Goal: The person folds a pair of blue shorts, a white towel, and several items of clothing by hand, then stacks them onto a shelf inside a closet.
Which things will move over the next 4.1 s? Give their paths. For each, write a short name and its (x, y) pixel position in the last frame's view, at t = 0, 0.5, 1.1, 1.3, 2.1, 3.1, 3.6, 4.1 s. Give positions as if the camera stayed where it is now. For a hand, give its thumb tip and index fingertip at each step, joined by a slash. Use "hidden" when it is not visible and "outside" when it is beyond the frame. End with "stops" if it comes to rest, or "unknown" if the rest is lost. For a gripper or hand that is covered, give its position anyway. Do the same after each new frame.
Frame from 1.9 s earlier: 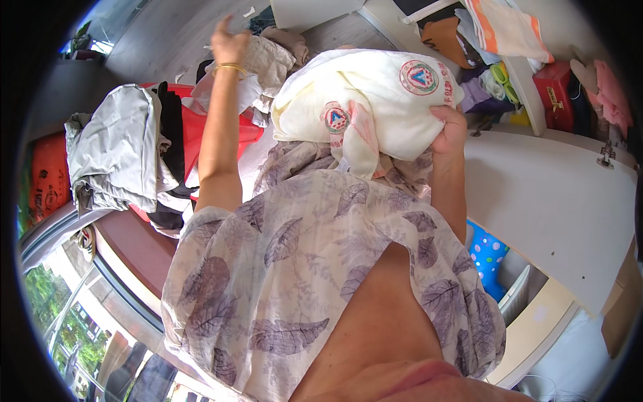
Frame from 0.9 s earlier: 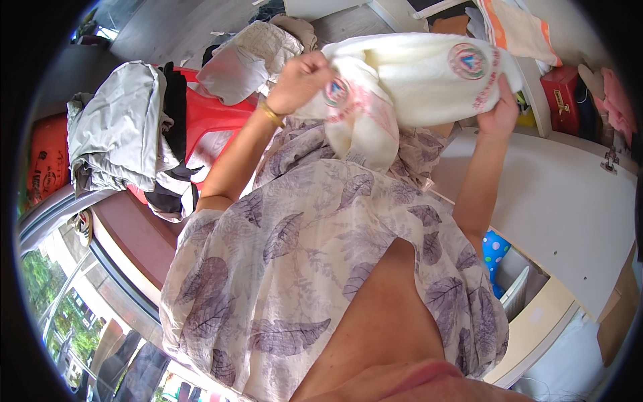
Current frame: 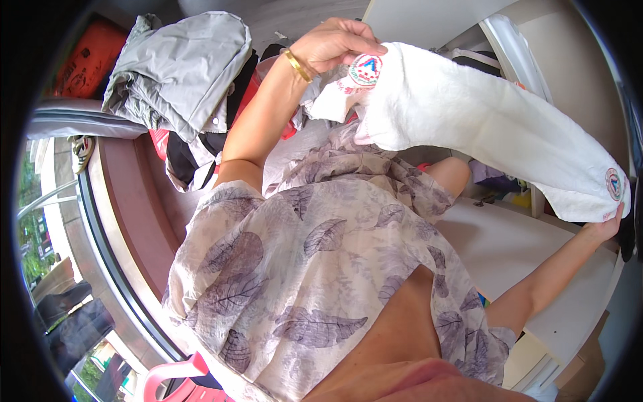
white towel with round logos: (482, 119) (478, 129) (522, 150) (519, 155) (474, 92) (531, 125) (537, 121) (539, 109)
left hand: (382, 51)/(374, 51) (383, 58)/(370, 57) (376, 113)/(378, 113) (446, 123)/(467, 84) (460, 29)/(505, 68) outside/(531, 18) (534, 40)/(522, 27) unknown
right hand: (618, 200)/(616, 184) (619, 197)/(613, 172) (632, 197)/(628, 175) (631, 170)/(626, 144) (489, 136)/(471, 119) (627, 164)/(620, 145) (612, 173)/(606, 160) (623, 177)/(618, 161)

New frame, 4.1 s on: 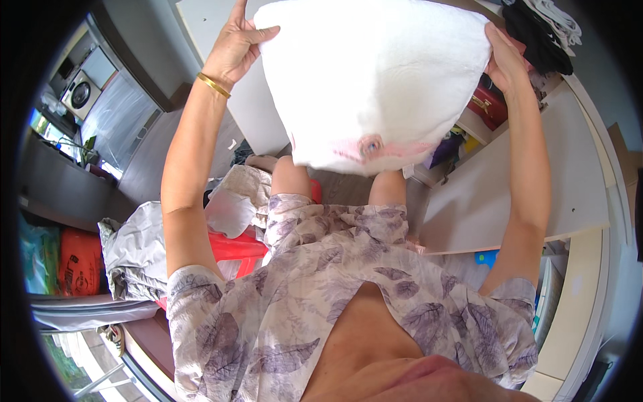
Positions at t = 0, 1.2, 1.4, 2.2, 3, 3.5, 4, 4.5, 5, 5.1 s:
white towel with round logos: (372, 80) (344, 66) (352, 67) (340, 212) (355, 176) (351, 185) (371, 161) (421, 60) (419, 87) (417, 83)
left hand: (275, 29)/outside (241, 16)/(242, 4) (231, 40)/(232, 31) (268, 265)/(276, 256) (311, 131)/(311, 133) (310, 158)/(305, 165) (326, 143)/(330, 139) (402, 67)/(394, 59) (399, 93)/(381, 84) (396, 88)/(377, 87)
right hand: (487, 25)/(474, 22) (447, 16)/(447, 11) (468, 41)/(469, 34) (424, 254)/(425, 247) (415, 159)/(419, 161) (400, 188)/(399, 198) (422, 155)/(424, 147) (456, 36)/(458, 30) (456, 65)/(463, 61) (454, 61)/(462, 54)

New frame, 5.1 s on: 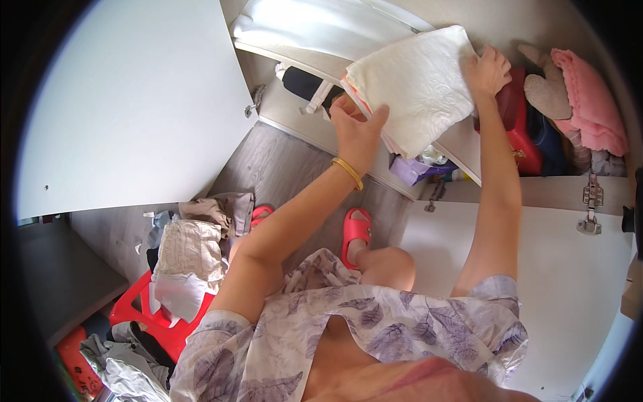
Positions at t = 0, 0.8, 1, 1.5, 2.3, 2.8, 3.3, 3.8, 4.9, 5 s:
white towel with round logos: (414, 88) (421, 62) (392, 30) outside outside outside (268, 4) (267, 0) outside (304, 1)
orange-striped towel: (355, 95) (416, 118) (367, 103) (289, 47) (313, 37) (284, 30) (254, 25) (224, 23) (306, 35) (293, 40)
left hand: (381, 108)/(348, 98) (392, 77)/(398, 72) (365, 57)/(374, 48) (273, 20)/(273, 23) (276, 25)/(238, 26) outside outside outside outside outside
right hand: (474, 55)/(487, 47) (489, 60)/(476, 51) (488, 29)/(473, 17) outside/(373, 4) (437, 93)/(443, 81) (431, 90)/(438, 79) (429, 91)/(435, 77) (435, 92)/(440, 79) (440, 98)/(445, 86) (429, 92)/(433, 79)

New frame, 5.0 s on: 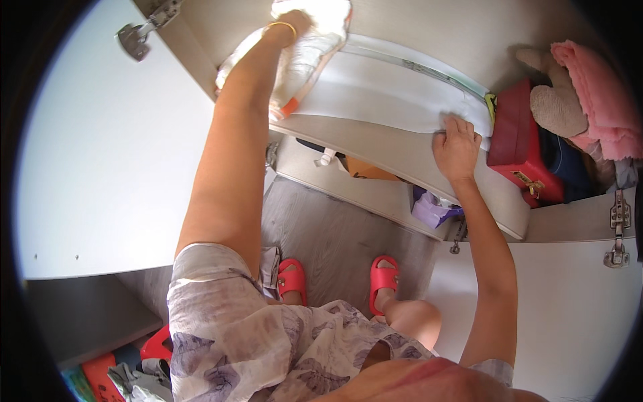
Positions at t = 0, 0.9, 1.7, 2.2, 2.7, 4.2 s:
white towel with round logos: (299, 55) hidden (287, 61) stops
orange-striped towel: (301, 94) hidden (309, 78) stops
thin white cloth: hidden hidden (215, 315) (229, 345) (264, 356) hidden
cream patterned garment: (221, 294) (221, 294) (221, 294) (221, 294) (221, 294) (264, 362)

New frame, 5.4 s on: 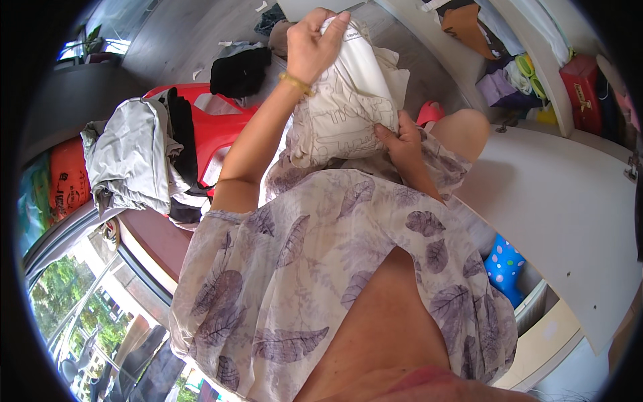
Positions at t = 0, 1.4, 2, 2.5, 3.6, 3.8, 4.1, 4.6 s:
cream patterned garment: (347, 106) (353, 65) (451, 51) (438, 35) (442, 29) (442, 30) (436, 30) (427, 33)
folded gray sweatpants: hidden hidden (273, 73) (273, 73) (273, 73) (276, 70) (264, 66) (241, 40)
black garment: (239, 73) (239, 73) (239, 73) (239, 73) (239, 73) (239, 73) (239, 66) (398, 49)
left hand: (348, 21)/(339, 25) (325, 37)/(350, 46) (441, 33)/(441, 28) (430, 20)/(427, 9) (277, 83)/(281, 94) (264, 90)/(266, 93) (258, 82)/(253, 87) (210, 68)/(209, 70)
right hand: (376, 126)/(381, 116) (417, 73)/(417, 31) (498, 63)/(485, 44) (480, 62)/(468, 48) (477, 50)/(462, 42) (479, 48)/(464, 41) (475, 44)/(459, 36) (465, 37)/(453, 27)

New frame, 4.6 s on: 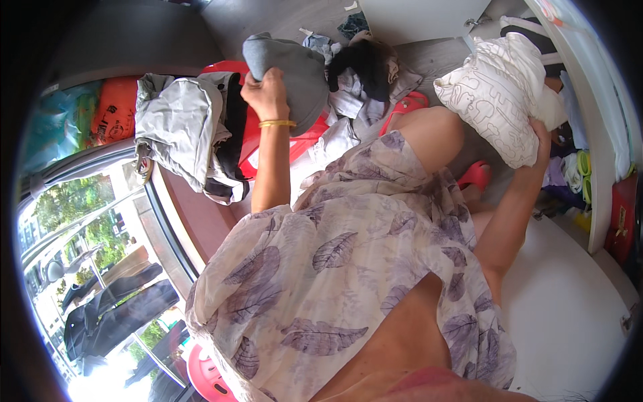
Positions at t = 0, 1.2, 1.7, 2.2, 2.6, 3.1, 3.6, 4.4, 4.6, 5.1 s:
cream patterned garment: (497, 98) hidden hidden hidden (506, 108) (508, 112) (510, 115) (544, 131) (555, 127) (561, 120)
folded gray sweatpants: (291, 80) (601, 272) (532, 158) (586, 189) hidden hidden (629, 157) hidden hidden hidden
left hand: (274, 68)/(273, 69) (465, 118)/(463, 72) (443, 98)/(440, 100) (492, 64)/(501, 78) unknown
right hand: (532, 118)/(524, 102) (503, 121)/(503, 101) (502, 120)/(503, 101) unknown

